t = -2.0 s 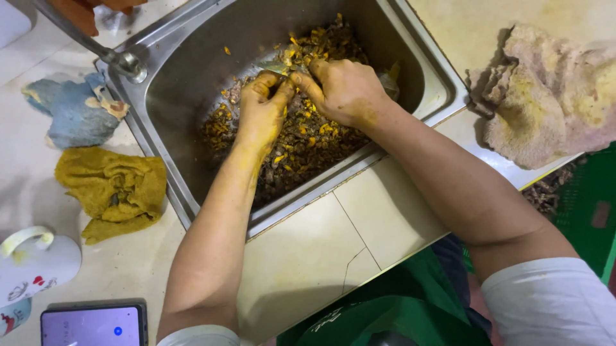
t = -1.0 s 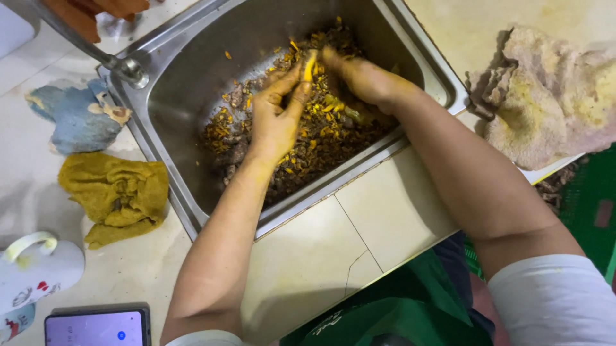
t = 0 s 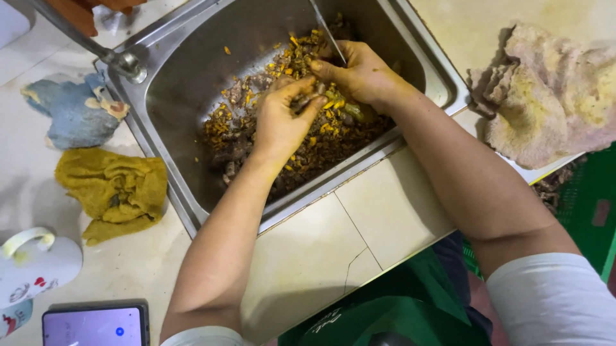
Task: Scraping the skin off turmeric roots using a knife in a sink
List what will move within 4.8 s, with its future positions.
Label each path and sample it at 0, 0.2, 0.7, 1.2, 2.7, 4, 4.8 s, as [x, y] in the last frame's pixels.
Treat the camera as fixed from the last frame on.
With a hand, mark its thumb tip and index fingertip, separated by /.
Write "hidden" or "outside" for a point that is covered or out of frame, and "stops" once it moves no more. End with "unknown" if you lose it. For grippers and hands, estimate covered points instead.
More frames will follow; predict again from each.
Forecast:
small kitchen knife: [330, 37] [332, 33] [279, 95] [292, 71] [286, 82] [285, 84] [266, 118]
long curved turmeric root: hidden hidden [265, 70] [275, 73] [279, 71] [266, 86] [258, 84]
left hand: [323, 101]/[314, 79] [317, 96]/[319, 89] [250, 70]/[266, 74] [271, 79]/[282, 72] [281, 79]/[284, 62] [206, 66]/[274, 58] [183, 78]/[264, 54]
right hand: [313, 59]/[317, 60] [313, 64]/[314, 60] [287, 99]/[307, 107] [299, 79]/[329, 87] [280, 105]/[295, 112] [292, 102]/[306, 103] [276, 127]/[286, 115]

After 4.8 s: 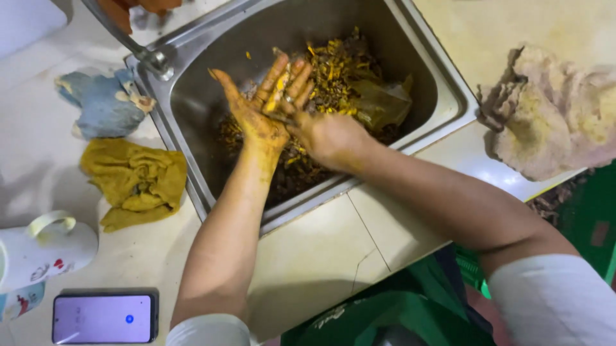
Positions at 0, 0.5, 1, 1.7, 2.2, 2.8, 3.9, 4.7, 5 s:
small kitchen knife: [282, 118] [294, 81] [297, 97] [286, 110] [294, 83] [296, 72] [287, 109] [289, 86] [290, 83]
left hand: [213, 74]/[287, 57] [215, 72]/[283, 57] [222, 75]/[286, 64] [227, 71]/[288, 60] [231, 70]/[296, 62] [225, 70]/[293, 62] [223, 70]/[290, 59] [286, 89]/[274, 43] [285, 85]/[283, 52]
right hand: [292, 127]/[301, 116] [300, 106]/[311, 100] [300, 115]/[308, 111] [295, 118]/[310, 124] [297, 105]/[314, 118] [297, 100]/[312, 98] [292, 117]/[311, 119] [308, 102]/[298, 70] [308, 94]/[298, 69]

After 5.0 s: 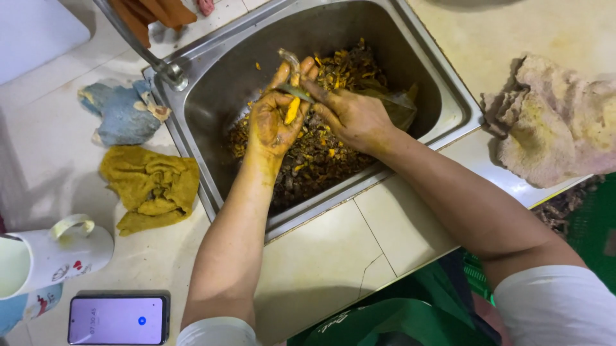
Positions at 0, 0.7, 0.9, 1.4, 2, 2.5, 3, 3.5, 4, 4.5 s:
small kitchen knife: [299, 93] [331, 44] [320, 68] [315, 76] [321, 81] [321, 76] [310, 86] [312, 85] [326, 60] [364, 60]
long curved turmeric root: [295, 88] [337, 99] [315, 97] [314, 101] [321, 117] [311, 99] [306, 92] [306, 89] [322, 94] [331, 93]
left hand: [294, 95]/[293, 64] [329, 116]/[335, 80] [316, 106]/[314, 69] [314, 107]/[313, 82] [319, 100]/[324, 87] [310, 111]/[315, 80] [309, 107]/[306, 64] [310, 104]/[304, 57] [325, 110]/[322, 66] [333, 101]/[330, 71]
right hand: [316, 104]/[307, 80] [340, 67]/[338, 35] [334, 88]/[328, 55] [324, 92]/[320, 56] [330, 85]/[327, 51] [329, 87]/[327, 58] [323, 97]/[317, 63] [324, 97]/[318, 62] [335, 76]/[336, 39] [337, 71]/[339, 66]

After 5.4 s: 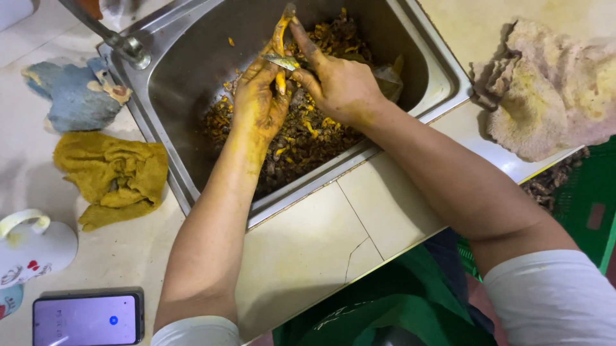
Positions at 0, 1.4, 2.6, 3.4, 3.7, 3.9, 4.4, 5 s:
small kitchen knife: [287, 62] [295, 46] [304, 50] [313, 33] [317, 42] [318, 44] [307, 56] [301, 46]
long curved turmeric root: [279, 53] [300, 44] [294, 66] [293, 64] [291, 74] stops
left hand: [278, 62]/[276, 47] [307, 74]/[300, 52] [297, 72]/[292, 55] [300, 76]/[284, 51] [311, 98]/[297, 53] [311, 101]/[295, 54] [311, 101]/[301, 56] [318, 97]/[309, 56]
right hand: [294, 71]/[294, 23] [305, 47]/[322, 2] [314, 50]/[305, 26] [313, 49]/[328, 56] [303, 60]/[328, 64] [305, 59]/[332, 70] [300, 66]/[323, 77] [301, 61]/[320, 68]

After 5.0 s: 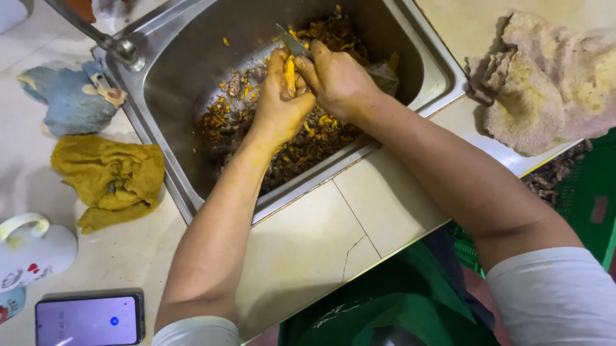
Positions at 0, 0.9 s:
left hand: [313, 96]/[303, 55] [310, 95]/[287, 52]

